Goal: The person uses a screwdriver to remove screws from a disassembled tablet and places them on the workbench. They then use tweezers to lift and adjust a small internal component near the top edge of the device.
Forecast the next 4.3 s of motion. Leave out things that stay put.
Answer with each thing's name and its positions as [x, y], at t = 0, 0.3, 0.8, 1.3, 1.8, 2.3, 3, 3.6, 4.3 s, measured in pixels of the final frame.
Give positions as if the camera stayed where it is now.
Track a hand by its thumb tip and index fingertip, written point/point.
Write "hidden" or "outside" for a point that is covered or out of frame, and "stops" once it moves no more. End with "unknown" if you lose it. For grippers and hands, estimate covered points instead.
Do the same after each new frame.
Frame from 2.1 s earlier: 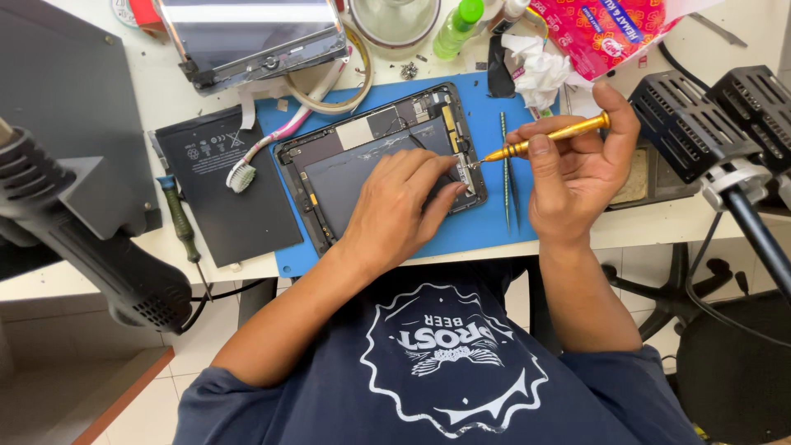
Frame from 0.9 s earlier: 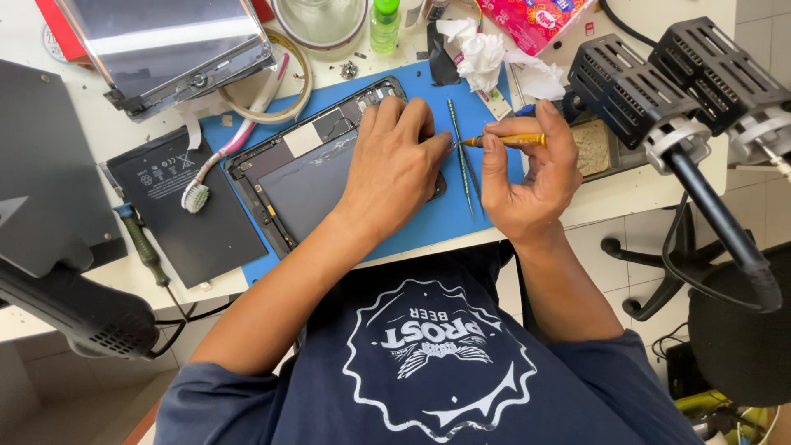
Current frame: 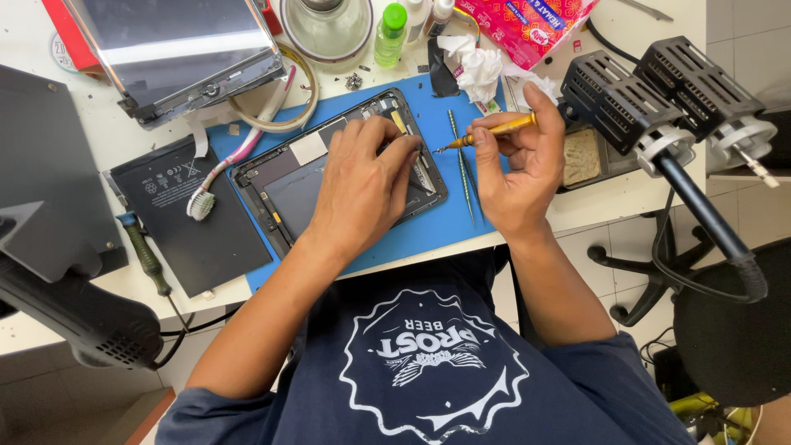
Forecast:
gold precision screwdriver: [494, 131] [504, 135] [496, 133] [491, 122] [488, 114] [489, 116] [484, 123] [459, 104] [456, 82]
left hand: [411, 150]/[417, 145] [406, 152]/[413, 143] [417, 164]/[413, 156] [413, 157]/[413, 158] [422, 155]/[422, 144] [419, 153]/[421, 149] [416, 148]/[416, 131] [380, 137]/[379, 125] [359, 95]/[344, 92]
right hand: [482, 131]/[533, 87] [500, 131]/[561, 90] [490, 127]/[550, 80] [486, 116]/[543, 66] [486, 105]/[535, 60] [481, 107]/[532, 62] [473, 120]/[531, 73] [444, 104]/[486, 71] [444, 79]/[489, 66]

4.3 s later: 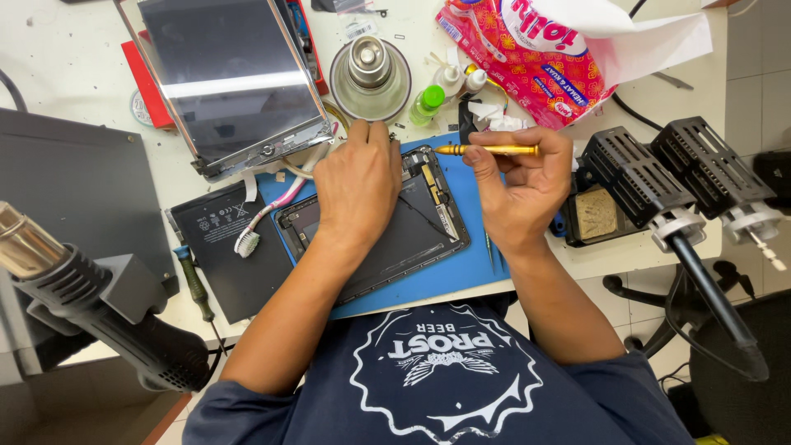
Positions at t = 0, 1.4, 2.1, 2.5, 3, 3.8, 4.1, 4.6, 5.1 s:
gold precision screwdriver: [484, 150] [460, 190] [456, 190] [459, 193] [484, 186] [467, 203] stops
small clump of tiny screws: [393, 137] [417, 180] [425, 186] [428, 194] [446, 185] [473, 172] stops
left hand: [392, 146]/[379, 144] [413, 188]/[416, 173] [420, 194]/[420, 180] [419, 186]/[426, 190] [415, 165]/[424, 172] [402, 166]/[413, 169] stops
right hand: [473, 146]/[516, 138] [447, 186]/[448, 171] [432, 190]/[434, 183] [434, 194]/[433, 192] [474, 183]/[477, 181] [462, 203]/[459, 196] stops

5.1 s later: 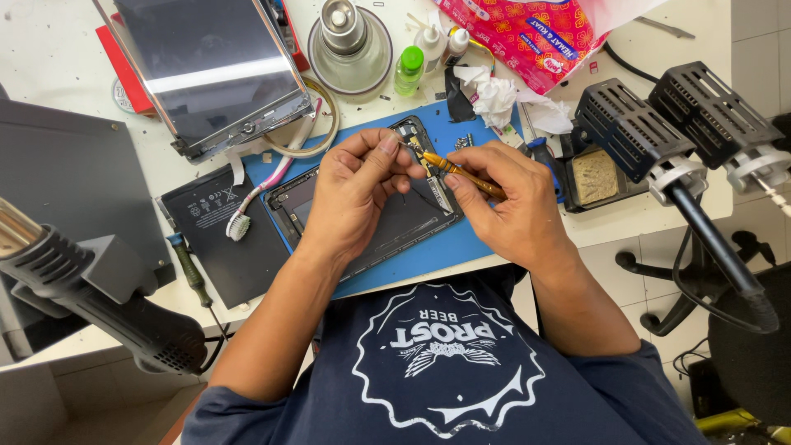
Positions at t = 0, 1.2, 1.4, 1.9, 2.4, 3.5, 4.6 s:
gold precision screwdriver: [456, 171] [495, 160] [503, 161] [489, 155] [484, 155] [462, 145] [520, 137]
left hand: [390, 139]/[400, 143] [421, 174]/[423, 167] [422, 174]/[425, 167] [424, 180]/[426, 172] [424, 182]/[426, 172] [426, 187]/[423, 169] [431, 183]/[437, 159]
right hand: [451, 169]/[448, 160] [491, 162]/[493, 162] [493, 162]/[503, 160] [480, 145]/[490, 152] [476, 146]/[485, 152] [435, 151]/[458, 133] [500, 128]/[539, 110]

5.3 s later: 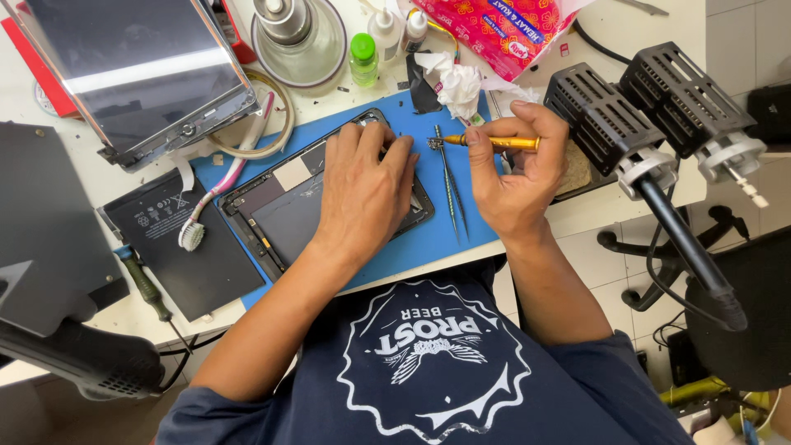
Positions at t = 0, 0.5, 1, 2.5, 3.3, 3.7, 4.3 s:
gold precision screwdriver: [489, 141] [495, 134] [503, 136] [440, 146] [438, 148] [440, 147] [432, 141]
small clump of tiny screws: [435, 143] [424, 153] [419, 155] [421, 163] [422, 163] [423, 165] [415, 166]
left hand: [410, 154]/[407, 144] [426, 159]/[427, 148] [420, 159]/[421, 155] [417, 172]/[418, 154] [409, 167]/[423, 159] [414, 167]/[428, 156] [401, 170]/[417, 151]
right hand: [474, 128]/[514, 106] [492, 121]/[530, 98] [507, 119]/[541, 106] [424, 174]/[427, 153] [426, 168]/[427, 157] [426, 168]/[429, 159] [418, 168]/[420, 161]

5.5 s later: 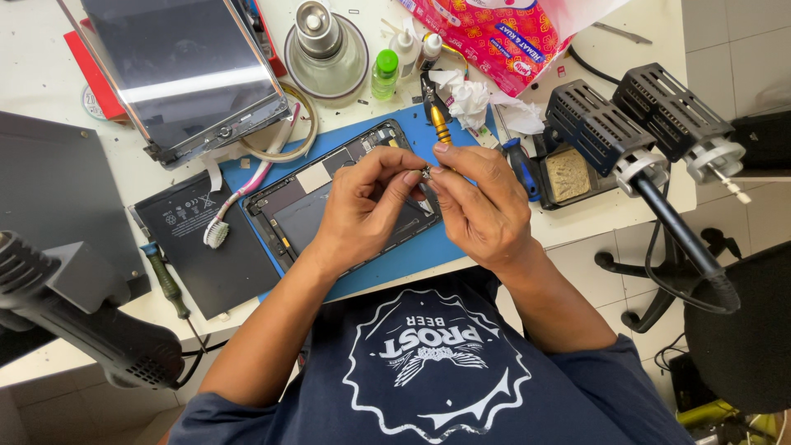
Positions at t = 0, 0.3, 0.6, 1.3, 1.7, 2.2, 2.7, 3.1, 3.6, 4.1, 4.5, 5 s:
gold precision screwdriver: [440, 127] [440, 128] [445, 131] [437, 129] [443, 145] [442, 142] [439, 133] [436, 131] [440, 142] [442, 146] stops
left hand: [411, 173]/[424, 166] [414, 176]/[425, 168] [412, 175]/[422, 167] [418, 178]/[424, 168] [412, 171]/[425, 168] [418, 166]/[425, 167] [412, 157]/[420, 151] [418, 159]/[426, 161] [408, 152]/[424, 162] [415, 155]/[425, 165] stops
right hand: [431, 173]/[431, 171] [431, 175]/[429, 173] [433, 174]/[436, 167] [432, 173]/[431, 165] [432, 172]/[432, 164] [432, 171]/[431, 161] stops

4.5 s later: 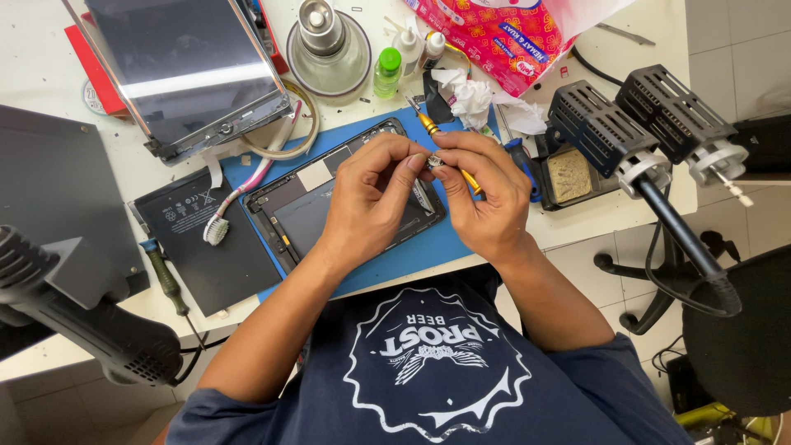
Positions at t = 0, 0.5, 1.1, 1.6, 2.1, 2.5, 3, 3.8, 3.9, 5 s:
gold precision screwdriver: [447, 148] [447, 149] [450, 131] [487, 158] [491, 162] [482, 159] [482, 158] [482, 151] [483, 153] [500, 157]
left hand: [417, 152]/[431, 164] [419, 149]/[428, 162] [403, 148]/[402, 151] [384, 134]/[399, 146] [384, 135]/[400, 151] [387, 137]/[404, 155] [392, 138]/[406, 149] [393, 142]/[409, 152] [394, 142]/[408, 154] [421, 170]/[412, 151]
right hand: [438, 160]/[439, 154] [437, 164]/[439, 158] [432, 157]/[433, 153] [482, 170]/[481, 166] [510, 165]/[537, 144] [498, 161]/[519, 154] [497, 156]/[517, 148] [502, 147]/[520, 136] [502, 149]/[522, 137] [519, 156]/[541, 146]

